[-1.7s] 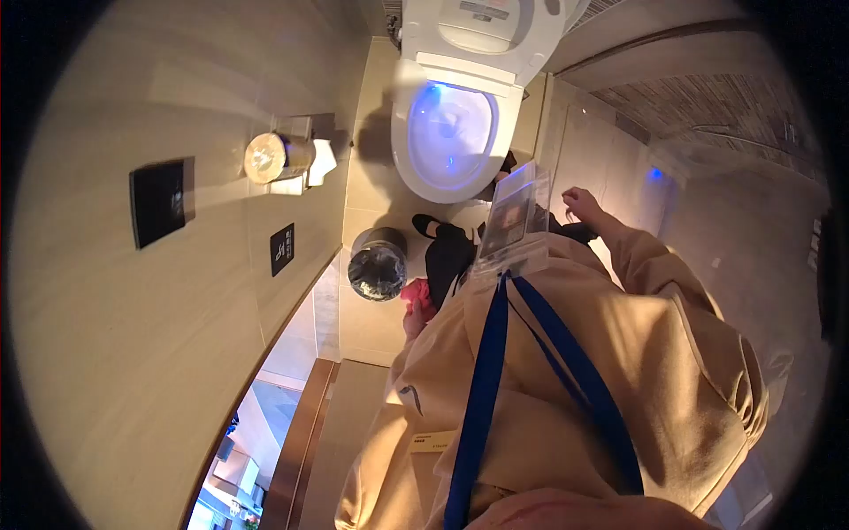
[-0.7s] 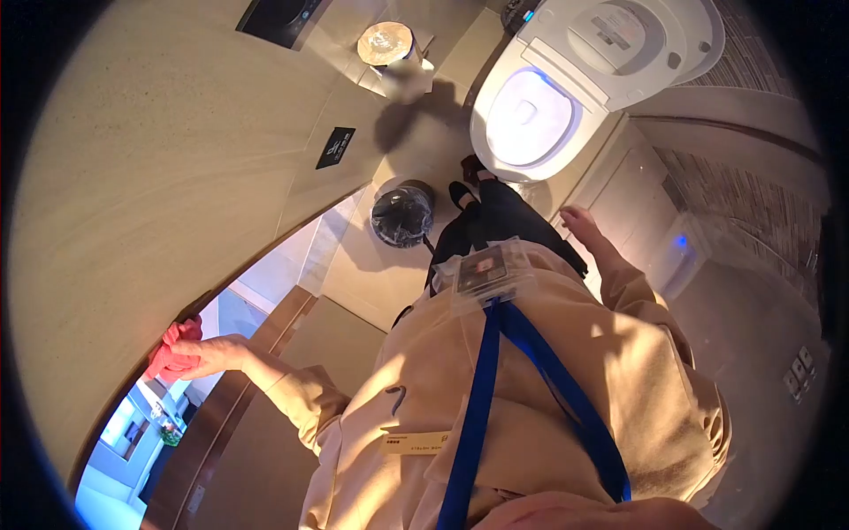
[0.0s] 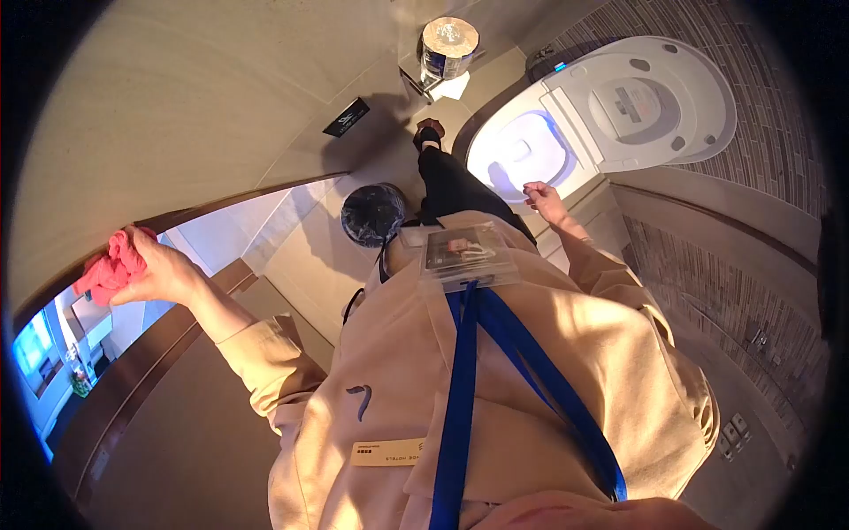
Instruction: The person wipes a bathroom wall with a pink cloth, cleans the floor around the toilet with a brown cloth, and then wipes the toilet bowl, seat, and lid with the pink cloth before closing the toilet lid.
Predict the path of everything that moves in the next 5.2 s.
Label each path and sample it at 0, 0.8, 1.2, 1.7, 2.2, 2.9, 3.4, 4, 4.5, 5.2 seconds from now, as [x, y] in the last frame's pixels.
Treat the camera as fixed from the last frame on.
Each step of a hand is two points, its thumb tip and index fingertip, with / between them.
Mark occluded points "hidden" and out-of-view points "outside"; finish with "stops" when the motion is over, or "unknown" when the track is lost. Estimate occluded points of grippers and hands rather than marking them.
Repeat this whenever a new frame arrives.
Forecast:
pink cloth: [113, 269] [111, 269] [111, 268] [117, 265] [234, 245] [340, 244] [345, 215] stops
round trash bin with plastic liner: [374, 215] [374, 215] [374, 215] [374, 215] [374, 215] [374, 210] [374, 189] stops
left hand: [130, 219]/[108, 265] [130, 224]/[110, 256] [134, 226]/[109, 259] [134, 225]/[103, 261] [242, 265]/[216, 259] [350, 224]/[344, 236] [342, 201]/[341, 207] stops
right hand: [526, 190]/[524, 191] [498, 166]/[497, 170] [499, 186]/[498, 188] [526, 224]/[524, 222] [477, 258]/[476, 259] [427, 191]/[433, 188] [445, 143]/[456, 134] [447, 132]/[452, 125] [447, 125]/[448, 121] [426, 156]/[428, 155]

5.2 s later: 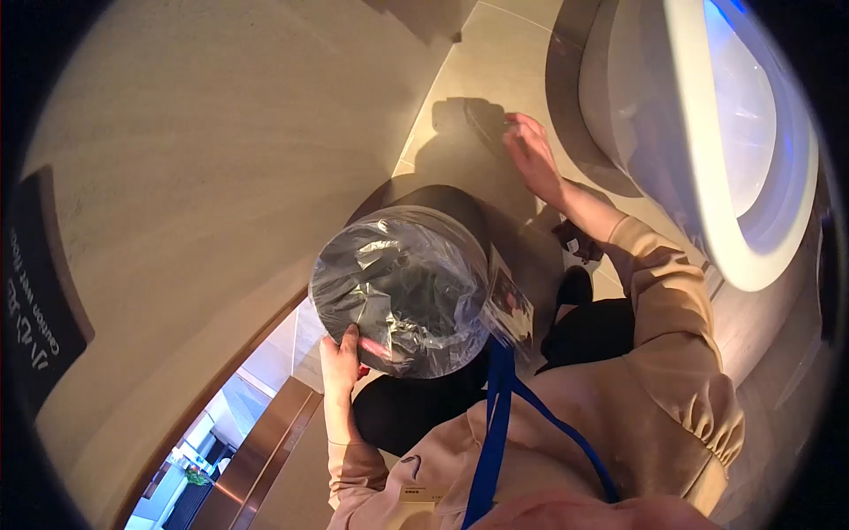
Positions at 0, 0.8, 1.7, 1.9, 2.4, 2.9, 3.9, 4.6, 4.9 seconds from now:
pink cloth: [369, 360] [360, 372] [357, 357] [361, 352] [351, 356] [356, 361] [361, 368] [404, 352] [395, 340]
brown cloth: [577, 241] [577, 241] [577, 241] [577, 241] [577, 241] [577, 241] [577, 241] [576, 236] [508, 190]
round trash bin with plastic liner: [402, 289] [407, 311] [397, 308] [394, 305] [384, 294] [399, 310] outside outside outside
left hand: [356, 325]/[360, 337] [355, 336]/[357, 345] [353, 324]/[353, 335] [352, 323]/[352, 327] [359, 334]/[362, 343] [356, 339]/[363, 326] [315, 395]/[303, 338] [415, 395]/[421, 364] [404, 377]/[412, 354]

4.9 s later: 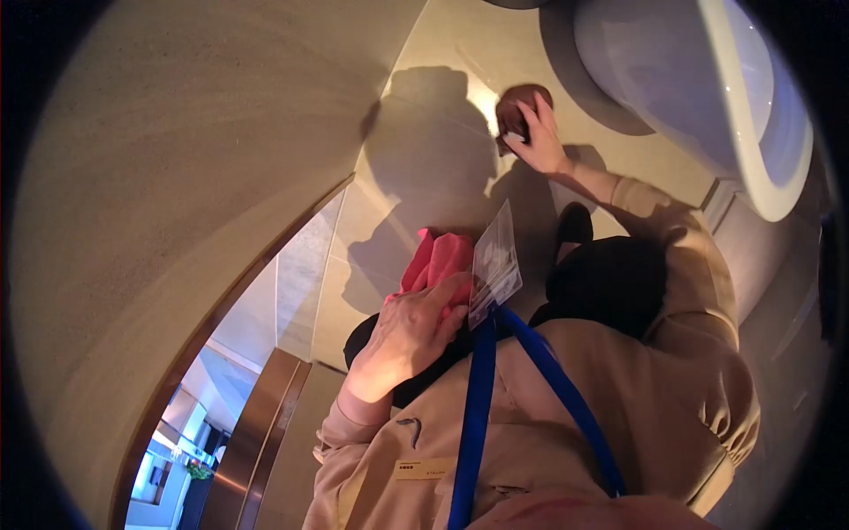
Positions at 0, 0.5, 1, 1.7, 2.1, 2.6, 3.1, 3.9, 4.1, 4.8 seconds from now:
pink cloth: [440, 265] [434, 250] [496, 249] [751, 153] [755, 97] [755, 102] [756, 107] [740, 247] [738, 251] [757, 261]
brown cloth: [523, 113] [410, 170] [652, 186] [701, 175] [685, 198] [729, 200] [753, 217] [741, 232] [740, 234] [730, 237]
left hand: [457, 309]/[463, 279] [443, 274]/[450, 269] [512, 229]/[509, 223] unknown
right hand: [510, 138]/[518, 101] [420, 197]/[403, 193] [639, 202]/[645, 178] [691, 184]/[700, 163] [680, 209]/[688, 185] [742, 211]/[739, 205] [773, 233]/[768, 216] [765, 259]/[767, 237] [765, 263]/[768, 240] [765, 264]/[760, 238]

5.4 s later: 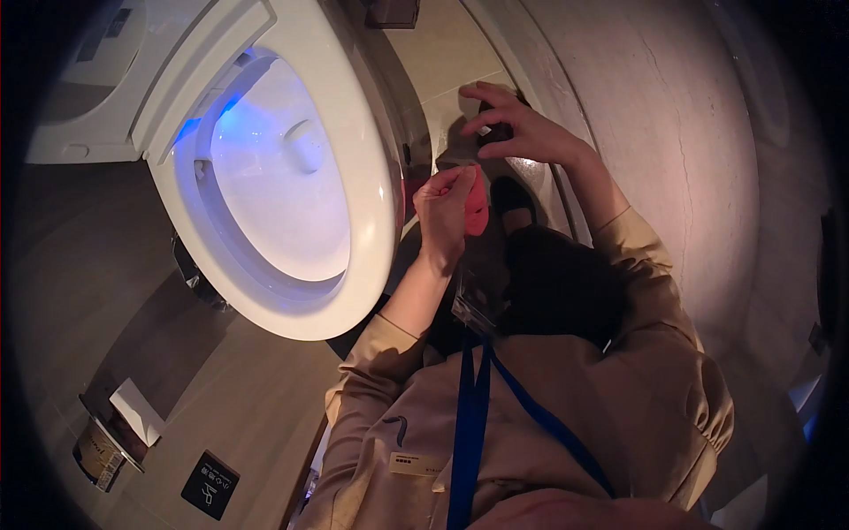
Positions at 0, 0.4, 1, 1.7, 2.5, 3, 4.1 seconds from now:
pink cloth: [474, 201] [456, 231] [421, 291] [399, 309] hidden hidden hidden
left hand: [469, 169]/[473, 166] [476, 212]/[469, 186] [404, 293]/[404, 280] [351, 303]/[358, 289] [270, 348]/[284, 318] [277, 353]/[289, 331] [281, 357]/[291, 335]
right hand: [484, 149]/[468, 129] [447, 144]/[437, 124] [47, 290]/[48, 272] [181, 149]/[158, 144] [425, 29]/[422, 21] [402, 14]/[401, 2] outside

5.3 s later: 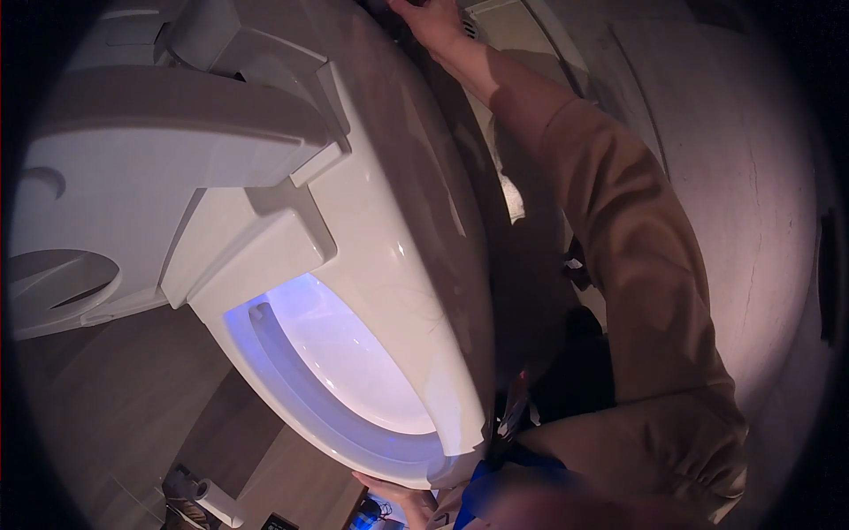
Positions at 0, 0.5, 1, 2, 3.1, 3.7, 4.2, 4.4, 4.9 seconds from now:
pink cloth: [519, 391] [517, 393] [518, 391] [517, 390] [524, 383] [529, 380] [532, 377] [528, 375] hidden
brown cloth: [577, 265] [577, 265] [577, 265] [577, 265] [597, 245] [499, 32] [483, 129] [471, 120] [465, 135]
square metal drain cover: [395, 16] [414, 26] [413, 27] hidden hidden hidden hidden hidden hidden
left hand: [369, 469]/[359, 453] [373, 468]/[356, 457] [358, 474]/[359, 451] [373, 471]/[354, 456] [389, 468]/[355, 461] [385, 476]/[367, 464] [374, 475]/[365, 459] [384, 476]/[364, 459] [370, 469]/[354, 455]
right hand: outside [401, 5]/outside [423, 14]/outside outside [596, 264]/[599, 238] [483, 31]/[481, 2] [521, 166]/[508, 150] [480, 112]/[482, 89] [490, 192]/[480, 173]

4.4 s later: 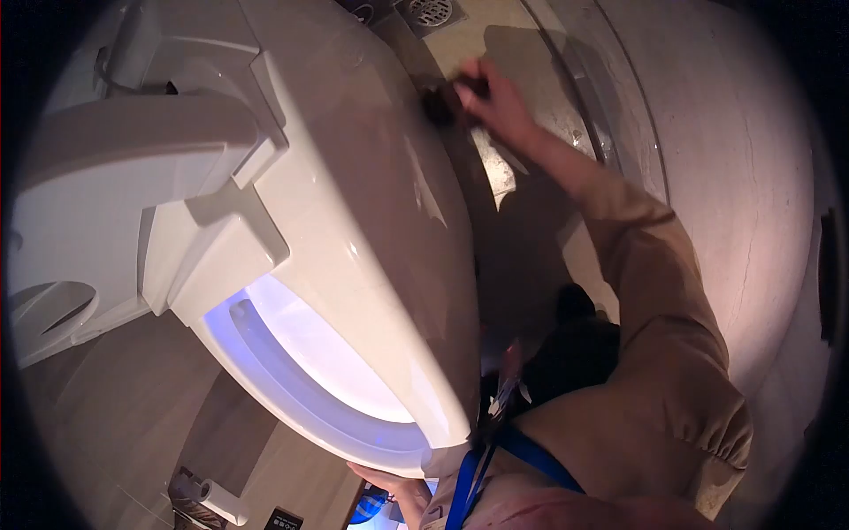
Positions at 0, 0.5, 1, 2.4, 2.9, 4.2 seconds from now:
pink cloth: [512, 360] hidden hidden [437, 436] [486, 436] [441, 488]
brown cloth: [451, 102] [445, 121] [483, 234] [486, 309] [598, 303] [442, 341]
left hand: [374, 464]/[353, 447] [359, 459]/[344, 444] [341, 461]/[346, 431] [423, 447]/[409, 438] [473, 450]/[468, 444] [438, 511]/[428, 510]
right hand: [460, 94]/[462, 70] [472, 176]/[461, 156] [504, 216]/[499, 207] [497, 311]/[480, 299] [596, 300]/[597, 290] [444, 336]/[427, 325]

